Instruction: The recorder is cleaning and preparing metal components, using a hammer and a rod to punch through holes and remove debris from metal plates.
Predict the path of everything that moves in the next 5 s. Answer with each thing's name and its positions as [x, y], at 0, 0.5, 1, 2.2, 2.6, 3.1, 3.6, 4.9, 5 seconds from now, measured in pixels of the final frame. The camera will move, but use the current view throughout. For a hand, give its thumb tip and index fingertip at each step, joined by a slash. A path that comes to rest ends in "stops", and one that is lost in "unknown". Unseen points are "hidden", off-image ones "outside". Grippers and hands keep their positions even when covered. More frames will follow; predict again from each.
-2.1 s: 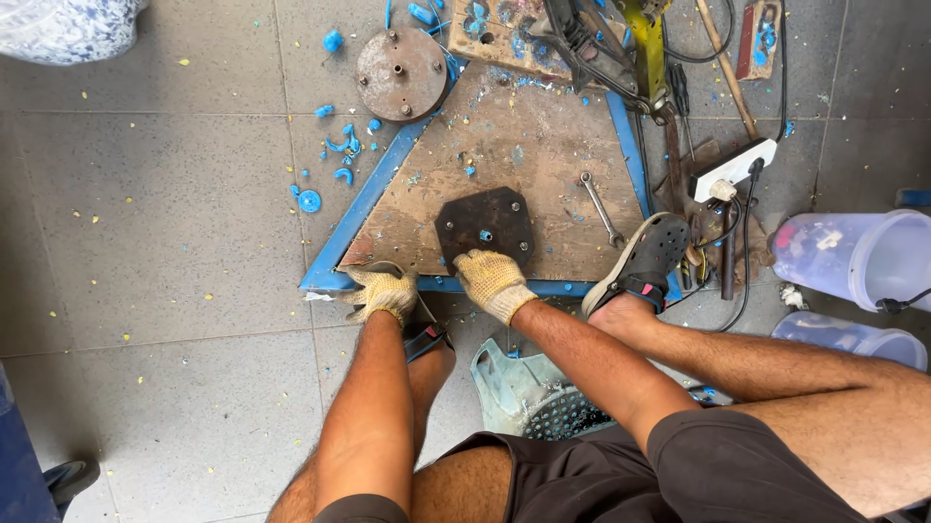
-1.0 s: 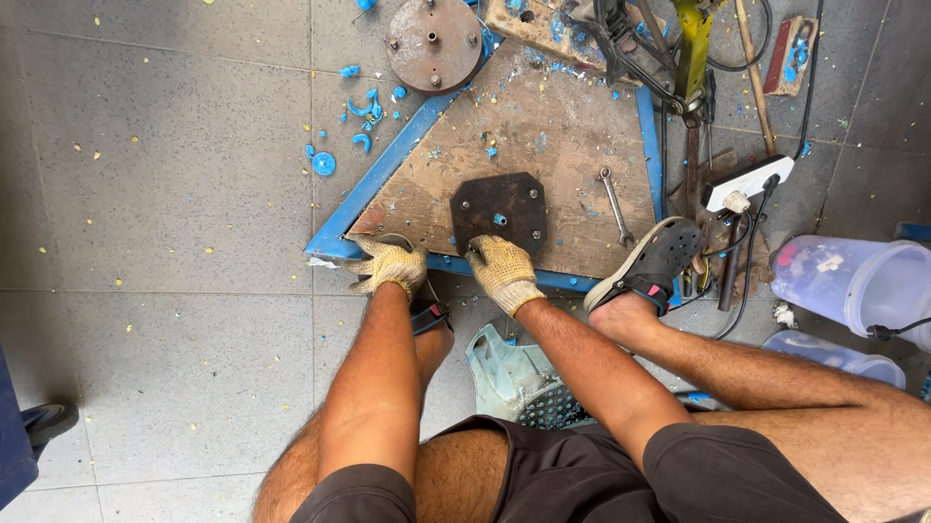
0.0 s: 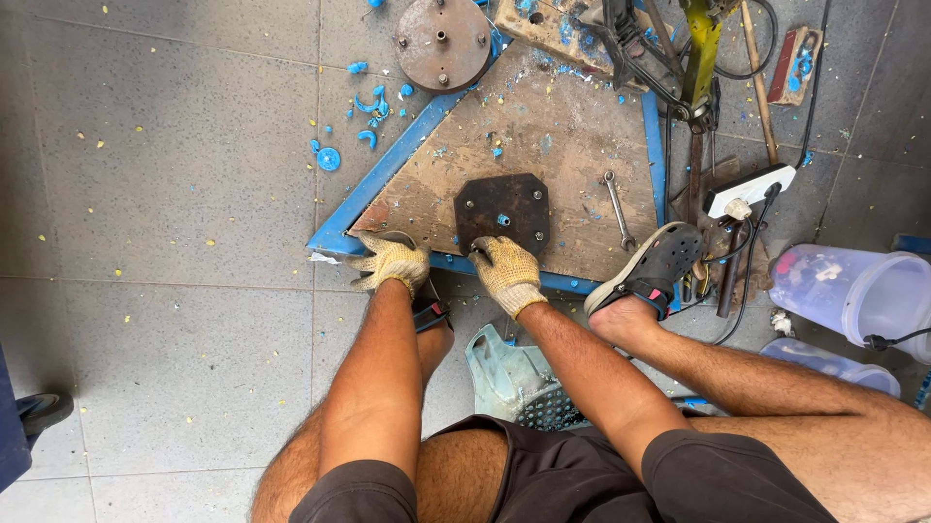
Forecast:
right hand: [472, 257]/[477, 245] [473, 254]/[479, 239] [474, 255]/[480, 240] [475, 269]/[492, 256] [474, 269]/[488, 237] [477, 270]/[489, 252] [598, 198]/[609, 190] [471, 215]/[466, 200] [472, 215]/[468, 200]

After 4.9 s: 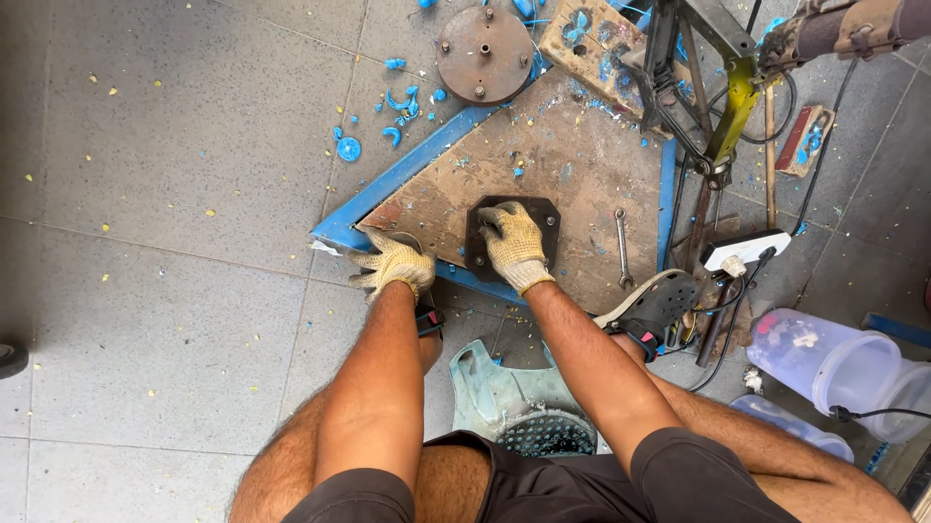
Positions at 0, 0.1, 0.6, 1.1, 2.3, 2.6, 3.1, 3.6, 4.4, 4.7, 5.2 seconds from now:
right hand: [483, 230]/[480, 214] [483, 230]/[482, 215] [482, 226]/[483, 214] [480, 226]/[488, 214] [475, 242]/[495, 223] [476, 242]/[495, 240] [479, 234]/[494, 211] [477, 221]/[494, 219] [472, 237]/[496, 234] [475, 261]/[491, 262] [553, 242]/[569, 223]

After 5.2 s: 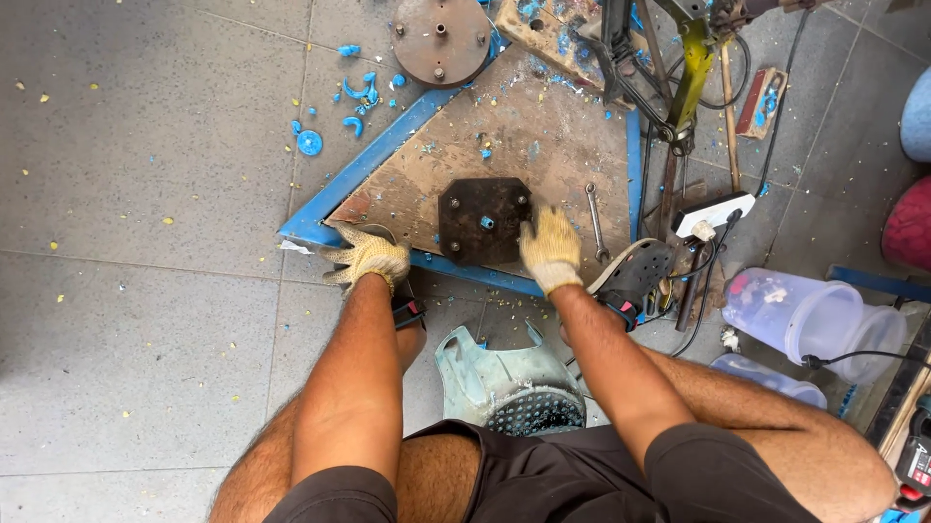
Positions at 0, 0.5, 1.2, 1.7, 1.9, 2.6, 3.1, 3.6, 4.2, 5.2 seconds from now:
silver combination wrench: [596, 222] [596, 222] [596, 222] [600, 226] [597, 229] [557, 254] [548, 260] [519, 274] [505, 267] [506, 265]
left hand: [410, 240]/[332, 223] [411, 238]/[332, 220] [412, 241]/[327, 221] [410, 239]/[328, 220] [409, 241]/[330, 221] [409, 242]/[344, 217] [478, 237]/[445, 195] [475, 254]/[468, 174] [455, 221]/[452, 180] [472, 243]/[432, 231]
right hand: [524, 226]/[539, 206] [513, 218]/[535, 208] [518, 225]/[532, 220] [596, 245]/[605, 236] [594, 244]/[601, 237] [553, 251]/[553, 251] [548, 262]/[548, 257] [512, 273]/[506, 282] [497, 267]/[494, 262] [502, 254]/[492, 260]

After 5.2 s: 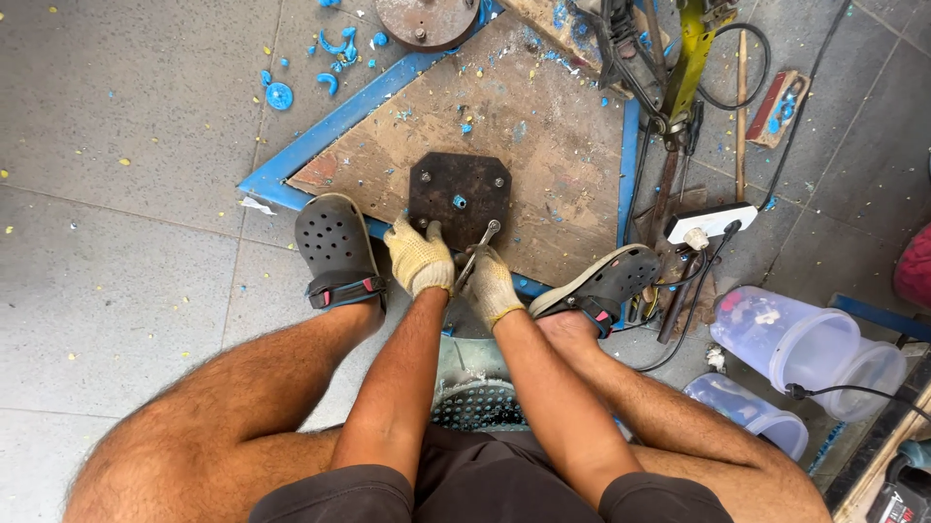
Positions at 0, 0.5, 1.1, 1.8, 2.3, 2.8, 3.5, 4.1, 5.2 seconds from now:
dark octagonal metal plate with bolts: [458, 200] [466, 196] [462, 188] [460, 188] [462, 190] [467, 197] [499, 206] [529, 218] [520, 228]
silver combination wrench: [474, 259] [449, 240] [543, 195] [504, 219] [503, 260] [466, 271] [492, 273] [517, 289] [523, 301]
left hand: [440, 232]/[400, 215] [433, 212]/[409, 204] [426, 203]/[416, 195] [421, 201]/[411, 190] [441, 188]/[404, 174] [452, 186]/[415, 182] [512, 214]/[490, 207] [558, 237]/[544, 173] [551, 229]/[557, 192]
right hand: [475, 247]/[465, 252] [453, 238]/[444, 231] [526, 192]/[531, 191] [506, 202]/[494, 216] [501, 251]/[504, 251] [475, 247]/[464, 255] [496, 264]/[482, 282] [524, 278]/[503, 291] [523, 325]/[515, 319]

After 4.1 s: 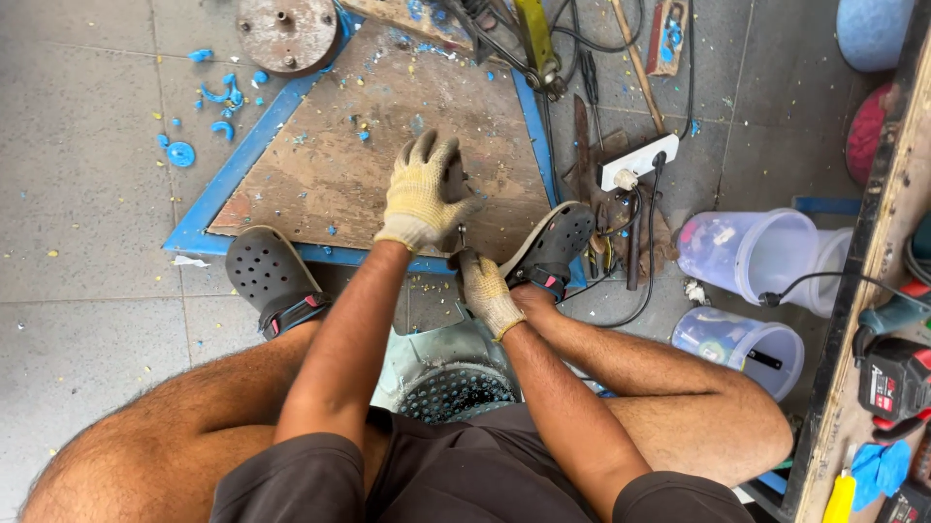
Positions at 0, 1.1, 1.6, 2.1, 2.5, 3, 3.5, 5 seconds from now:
dark octagonal metal plate with bolts: [452, 192] [450, 205] [455, 203] [444, 183] [448, 186] [477, 216] [487, 217] [476, 211]
silver combination wrench: [461, 263] [472, 273] [478, 268] [489, 202] [479, 212] [513, 245] [525, 227] [512, 205]
left hand: [475, 200]/[442, 142] [469, 194]/[465, 158] [470, 182]/[450, 138] [464, 206]/[422, 144] [453, 202]/[425, 163] [460, 220]/[468, 188] [484, 240]/[486, 189] [485, 230]/[470, 198]
right hand: [468, 252]/[453, 269] [480, 297]/[473, 294] [477, 290]/[469, 284] [494, 222]/[502, 214] [468, 221]/[479, 222] [503, 228]/[504, 252] [527, 226]/[524, 241] [505, 182]/[533, 189]

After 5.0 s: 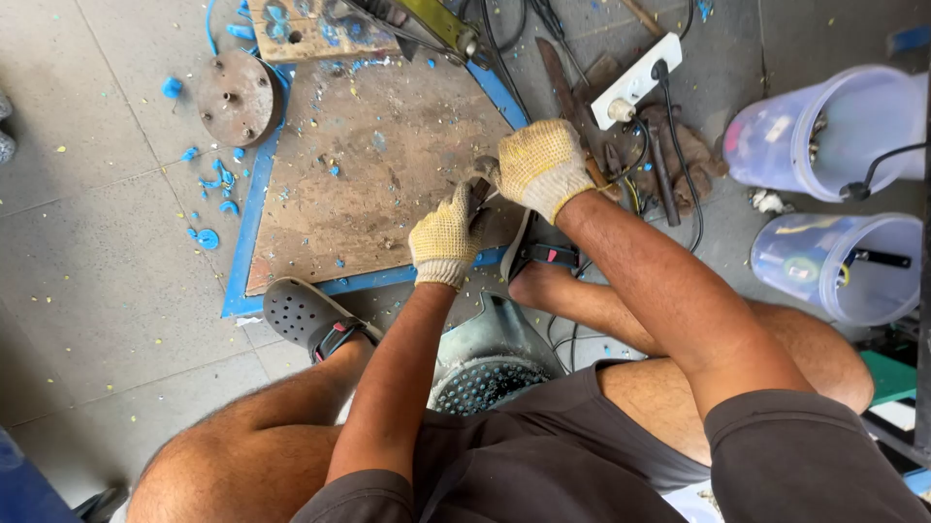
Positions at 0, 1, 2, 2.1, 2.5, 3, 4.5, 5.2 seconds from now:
dark octagonal metal plate with bolts: [474, 200] [458, 213] [463, 213] [463, 213] [464, 214] [467, 206] [462, 213] [468, 219]
silver combination wrench: [502, 185] [522, 213] [510, 204] [511, 203] [514, 202] [515, 198] [525, 187] [522, 230]
left hand: [489, 217]/[465, 191] [475, 236]/[457, 218] [459, 232]/[444, 216] [460, 231]/[446, 216] [459, 229]/[447, 217] [460, 229]/[448, 212] [443, 244]/[444, 212] [438, 239]/[444, 208]
right hand: [483, 165]/[519, 159] [520, 224]/[549, 217] [531, 206]/[535, 205] [531, 207]/[535, 205] [533, 208]/[541, 205] [528, 211]/[539, 203] [546, 199]/[532, 189] [546, 229]/[531, 218]

